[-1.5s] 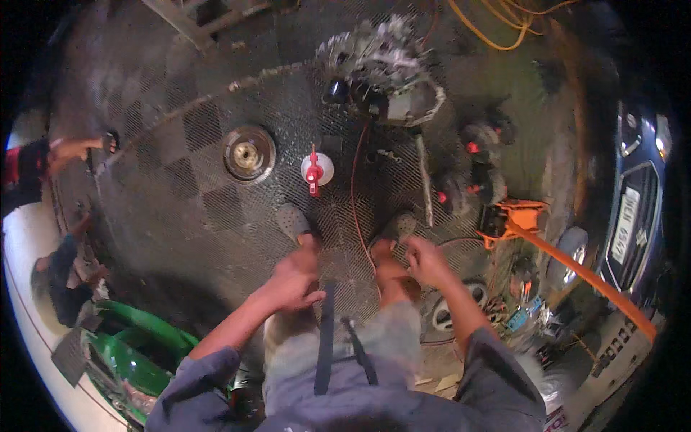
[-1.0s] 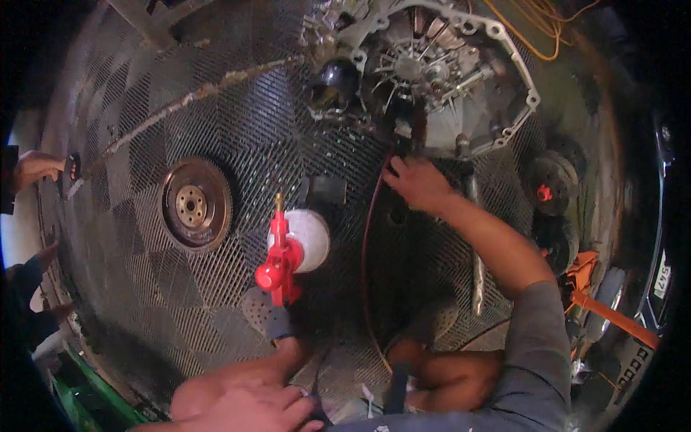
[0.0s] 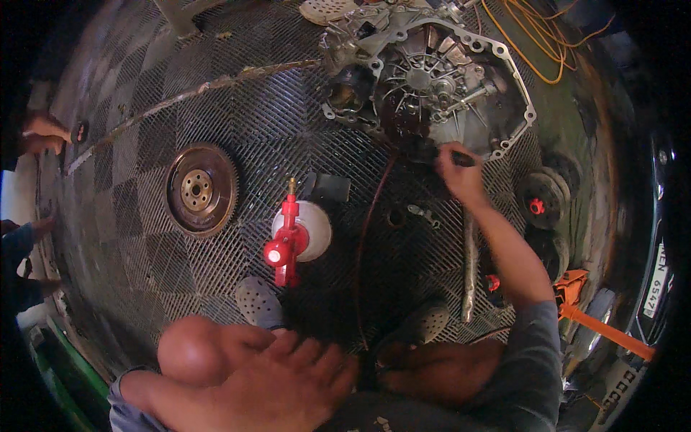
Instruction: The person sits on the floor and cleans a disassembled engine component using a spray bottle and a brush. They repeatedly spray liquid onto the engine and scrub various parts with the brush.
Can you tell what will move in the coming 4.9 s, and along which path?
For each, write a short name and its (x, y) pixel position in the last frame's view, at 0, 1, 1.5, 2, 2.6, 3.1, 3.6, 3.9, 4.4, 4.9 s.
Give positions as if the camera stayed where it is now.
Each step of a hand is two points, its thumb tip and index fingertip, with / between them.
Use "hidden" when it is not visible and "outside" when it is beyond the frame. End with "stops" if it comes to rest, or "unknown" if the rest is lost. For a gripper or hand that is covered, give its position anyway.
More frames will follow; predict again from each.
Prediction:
black-handled cleaning brush: (437, 154) (432, 92) (421, 112) (434, 81) (433, 95) (439, 100) (424, 121) (425, 119) (433, 136) (419, 130)
left hand: (331, 399)/(352, 359) (311, 403)/(328, 364) (318, 397)/(333, 356) (324, 409)/(336, 362) (327, 396)/(340, 352) (335, 398)/(350, 355) (333, 400)/(350, 354) (337, 403)/(355, 356) (333, 399)/(346, 354) (341, 400)/(356, 355)
right hand: (440, 151)/(440, 151) (430, 90)/(421, 95) (416, 87)/(411, 99) (424, 81)/(419, 83) (436, 93)/(438, 90) (439, 103)/(438, 96) (416, 117)/(417, 110) (416, 118)/(415, 114) (430, 136)/(434, 138) (418, 137)/(419, 127)

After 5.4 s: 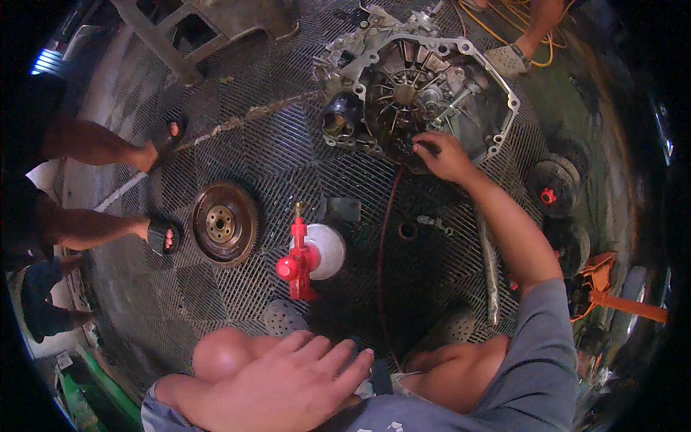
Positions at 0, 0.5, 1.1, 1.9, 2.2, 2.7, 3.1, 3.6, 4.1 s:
black-handled cleaning brush: (417, 145) (420, 147) (416, 140) (425, 154) (413, 158) (399, 111) (403, 108) (410, 144) (402, 96)
left hand: (356, 399)/(368, 356) (354, 398)/(365, 355) (347, 395)/(356, 353) (343, 402)/(352, 357) (349, 398)/(360, 353) (352, 401)/(364, 356) (356, 398)/(364, 356) (349, 396)/(354, 353) (345, 398)/(354, 355)
right hand: (414, 148)/(414, 140) (415, 149)/(417, 140) (412, 144)/(411, 139) (421, 157)/(419, 149) (411, 161)/(408, 153) (397, 123)/(393, 122) (398, 115)/(396, 116) (397, 120)/(393, 126) (408, 99)/(400, 108)

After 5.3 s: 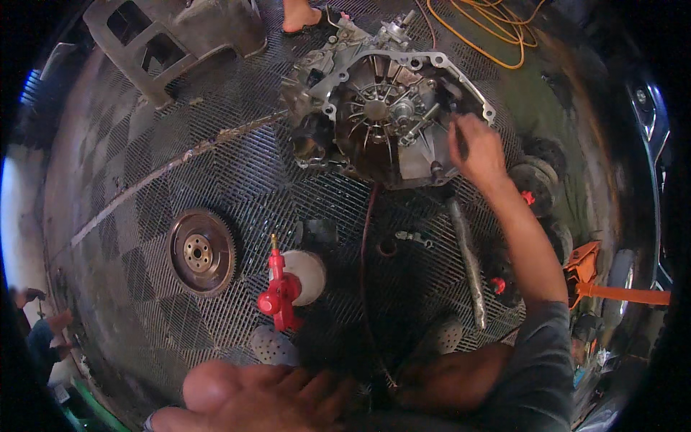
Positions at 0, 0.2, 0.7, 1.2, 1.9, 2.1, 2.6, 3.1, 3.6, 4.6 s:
red and white pump spray bottle: (290, 284) (290, 284) (290, 284) (295, 285) (333, 241) (350, 230) (353, 207) (336, 206) (316, 213) (360, 219)
black-handled cleaning brush: (455, 122) (442, 140) (447, 133) (445, 120) (447, 132) (462, 140) (453, 138) (429, 100) (403, 98) (422, 176)
left hand: (335, 403)/(316, 361) (333, 407)/(314, 366) (306, 398)/(297, 362) (286, 312)/(286, 302) (278, 242)/(303, 268) (306, 222)/(326, 251) (331, 163)/(345, 200) (313, 177)/(322, 207) (296, 188)/(303, 217) (357, 192)/(348, 226)
right hand: (441, 153)/(442, 144) (439, 147)/(438, 133) (445, 126)/(442, 115) (440, 124)/(442, 112) (445, 134)/(444, 124) (461, 142)/(462, 131) (449, 138)/(449, 130) (426, 101)/(423, 94) (399, 93)/(392, 87) (421, 209)/(419, 197)

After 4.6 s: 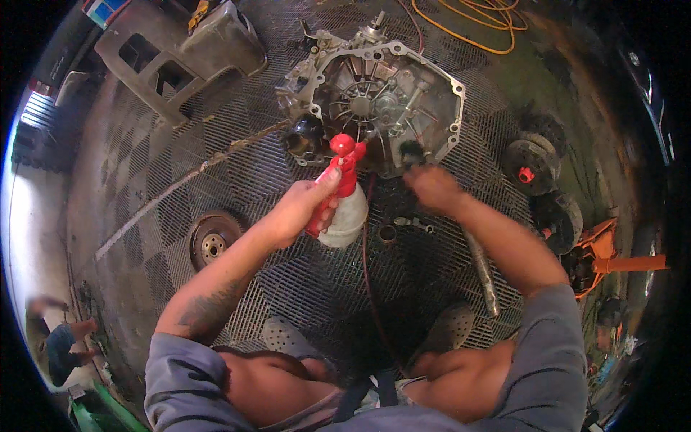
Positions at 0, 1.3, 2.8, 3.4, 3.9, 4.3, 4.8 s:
red and white pump spray bottle: (342, 197) (314, 213) (321, 218) (320, 214) (319, 209) stops
black-handled cleaning brush: (412, 162) (425, 137) (438, 114) (425, 97) (407, 124) (414, 86) (399, 101)
left hand: (335, 172)/(333, 206) (313, 214)/(307, 223) (328, 221)/(324, 223) (326, 218)/(320, 224) (324, 209)/(317, 218) (322, 212)/(317, 221) (322, 189)/(315, 216)
right hand: (416, 194)/(413, 183) (418, 147)/(426, 142) (434, 128)/(430, 112) (426, 112)/(426, 101) (407, 122)/(403, 114) (412, 90)/(409, 85) (396, 102)/(393, 94)

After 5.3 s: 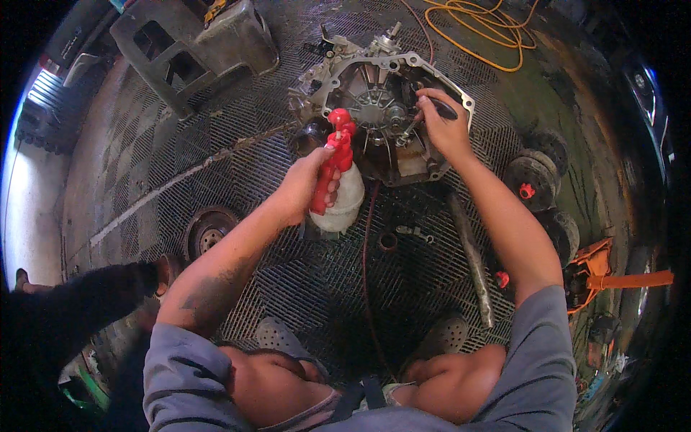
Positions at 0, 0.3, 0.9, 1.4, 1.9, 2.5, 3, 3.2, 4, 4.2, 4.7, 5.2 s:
red and white pump spray bottle: (338, 178) (336, 178) (318, 201) (309, 205) (300, 205) stops
black-handled cleaning brush: (428, 99) (422, 105) (398, 103) (390, 109) (371, 106) (378, 147) (378, 140) (375, 106) (382, 94) (379, 139) (374, 111) (376, 101)
left hand: (329, 147)/(335, 176) (324, 146)/(331, 173) (330, 195)/(316, 212) (320, 202)/(312, 214) (303, 203)/(293, 218) (296, 203)/(288, 215) stops
right hand: (422, 100)/(418, 95) (416, 103)/(411, 99) (399, 96)/(402, 98) (390, 100)/(390, 97) (364, 113)/(363, 110) (368, 132)/(364, 138) (378, 126)/(371, 131) (379, 102)/(370, 108) (384, 97)/(372, 100) (372, 125)/(368, 131) (372, 116)/(366, 117) (374, 105)/(378, 102)

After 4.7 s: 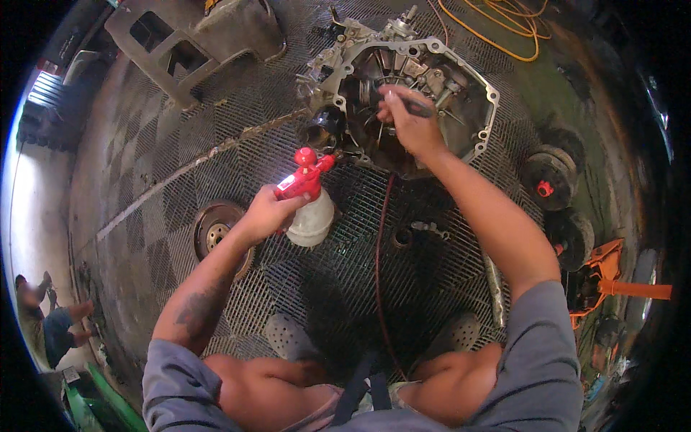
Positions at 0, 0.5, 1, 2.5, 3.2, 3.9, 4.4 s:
red and white pump spray bottle: (309, 201) (305, 201) (305, 200) (355, 196) (387, 171) (377, 184) (352, 204)
black-handled cleaning brush: (391, 99) (388, 87) (396, 120) (463, 131) (462, 146) (473, 136) (453, 212)
left hand: (308, 197)/(299, 210) (303, 197)/(295, 210) (304, 198)/(297, 210) (348, 185)/(338, 215) (367, 158)/(368, 194) (365, 163)/(363, 200) (350, 201)/(336, 224)
right hand: (388, 105)/(381, 106) (391, 94)/(395, 91) (400, 120)/(397, 116) (456, 135)/(455, 127) (452, 152)/(452, 145) (452, 136)/(454, 130) (423, 172)/(432, 182)

